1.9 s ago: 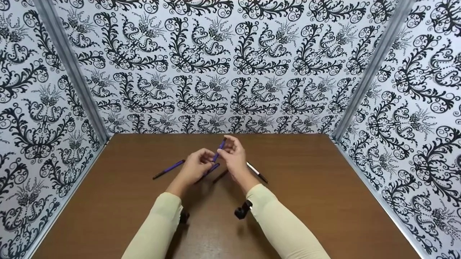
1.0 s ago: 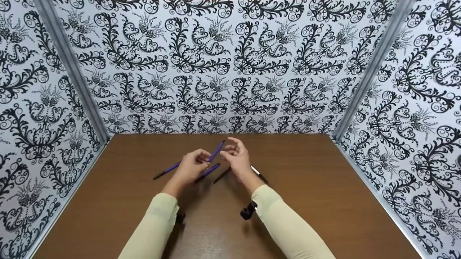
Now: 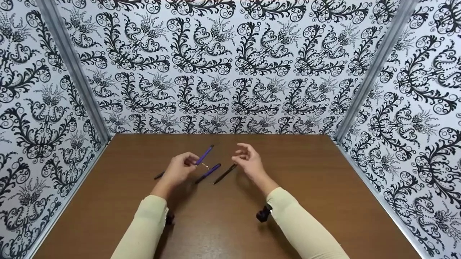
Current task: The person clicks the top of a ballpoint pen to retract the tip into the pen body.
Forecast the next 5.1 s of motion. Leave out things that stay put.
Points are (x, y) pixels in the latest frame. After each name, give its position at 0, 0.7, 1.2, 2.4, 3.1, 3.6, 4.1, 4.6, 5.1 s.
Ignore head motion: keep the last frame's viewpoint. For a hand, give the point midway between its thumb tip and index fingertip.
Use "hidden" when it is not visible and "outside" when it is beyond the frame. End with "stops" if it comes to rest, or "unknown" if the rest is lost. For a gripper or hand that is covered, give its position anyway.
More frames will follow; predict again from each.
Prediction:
blue ballpoint pen with black grip: (202, 158) (195, 161) (192, 164) (189, 171) (189, 171) (188, 171) (194, 167) (194, 167) hidden
left hand: (198, 166) (191, 168) (189, 171) (187, 175) (186, 176) (186, 175) (191, 169) (199, 170) (205, 172)
right hand: (236, 153) (241, 155) (243, 156) (244, 157) (244, 158) (244, 158) (244, 158) (239, 158) (232, 156)

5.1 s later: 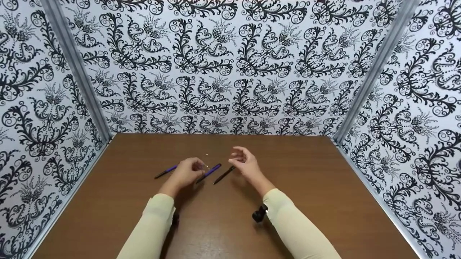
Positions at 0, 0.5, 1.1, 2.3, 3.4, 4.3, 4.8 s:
blue ballpoint pen with black grip: (209, 173) (209, 173) (208, 173) (209, 171) (219, 159) (224, 158) (225, 157)
left hand: (206, 171) (208, 172) (208, 177) (207, 176) (217, 167) (222, 167) (222, 167)

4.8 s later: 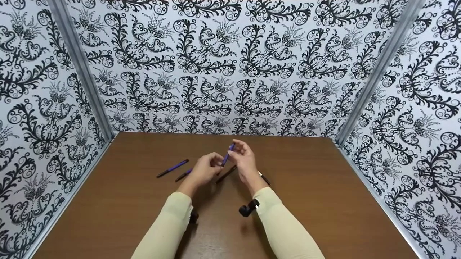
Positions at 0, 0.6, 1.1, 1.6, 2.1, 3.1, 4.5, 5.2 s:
blue ballpoint pen with black grip: (227, 157) (227, 157) (227, 156) (227, 156) (227, 156) (228, 156) (221, 159) (213, 162)
left hand: (224, 167) (224, 167) (224, 166) (225, 166) (224, 166) (224, 167) (218, 168) (210, 170)
right hand: (231, 149) (232, 148) (232, 148) (232, 148) (232, 147) (232, 148) (240, 152) (245, 155)

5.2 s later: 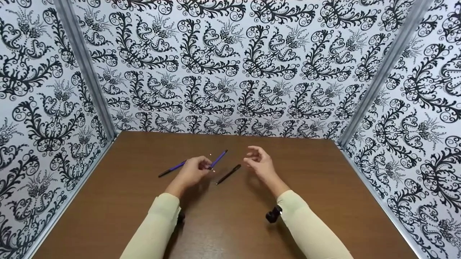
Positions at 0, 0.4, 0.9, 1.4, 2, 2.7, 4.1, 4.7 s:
blue ballpoint pen with black grip: (215, 162) (212, 165) (208, 169) (206, 171) (206, 172) (206, 173) hidden hidden
left hand: (212, 170) (209, 172) (204, 176) (203, 176) (202, 178) (203, 178) (226, 175) (227, 176)
right hand: (247, 156) (249, 156) (251, 157) (251, 157) (252, 157) (251, 157) (242, 161) (239, 161)

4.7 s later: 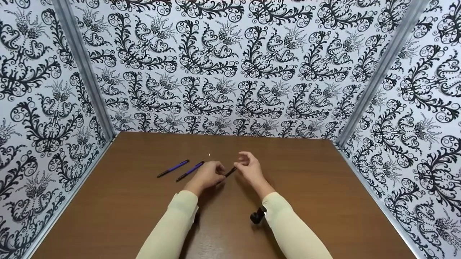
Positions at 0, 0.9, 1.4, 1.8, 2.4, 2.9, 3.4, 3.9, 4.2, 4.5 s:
black ballpoint pen: (228, 174) (228, 174) (228, 174) (230, 166) (235, 158) (238, 153) stops
left hand: (226, 176) (227, 180) (225, 178) (227, 173) (232, 166) (235, 162) stops
right hand: (237, 161) (239, 162) (240, 161) (242, 158) (246, 149) (245, 145) stops

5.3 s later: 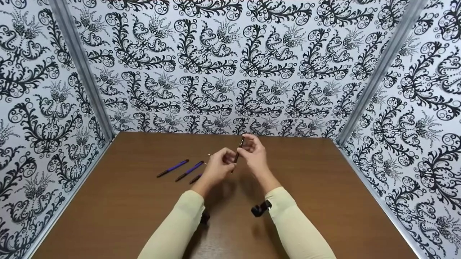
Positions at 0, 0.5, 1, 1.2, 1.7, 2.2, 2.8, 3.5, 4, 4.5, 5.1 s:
black ballpoint pen: (238, 152) (239, 151) (239, 151) (239, 151) (236, 153) (234, 158) (230, 164) (226, 170) (224, 172) (223, 174) (222, 175)
left hand: (236, 163) (236, 163) (236, 164) (235, 164) (232, 164) (229, 167) (226, 171) (223, 176) (221, 178) stops
right hand: (241, 145) (242, 144) (243, 144) (243, 144) (245, 146) (249, 151) (250, 155) (252, 157) stops

